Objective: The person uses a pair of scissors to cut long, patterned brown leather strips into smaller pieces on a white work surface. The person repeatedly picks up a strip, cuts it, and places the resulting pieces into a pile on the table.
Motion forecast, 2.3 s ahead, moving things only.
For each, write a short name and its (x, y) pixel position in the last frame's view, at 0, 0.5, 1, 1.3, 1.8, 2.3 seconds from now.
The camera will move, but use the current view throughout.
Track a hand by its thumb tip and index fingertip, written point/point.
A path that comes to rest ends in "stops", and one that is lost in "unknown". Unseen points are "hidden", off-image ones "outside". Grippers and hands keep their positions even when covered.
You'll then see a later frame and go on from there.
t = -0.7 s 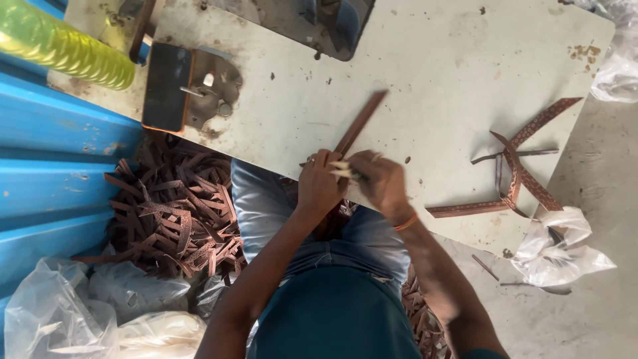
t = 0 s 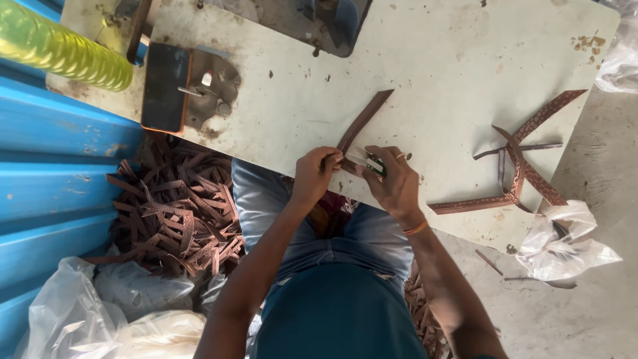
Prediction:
small snip scissors: (369, 165) (354, 165) (354, 165) (355, 166) (353, 161) (362, 166)
right hand: (357, 166)/(368, 150) (360, 169)/(359, 161) (357, 168)/(358, 162) (357, 171)/(360, 162) (354, 163)/(354, 160) (355, 172)/(366, 155)

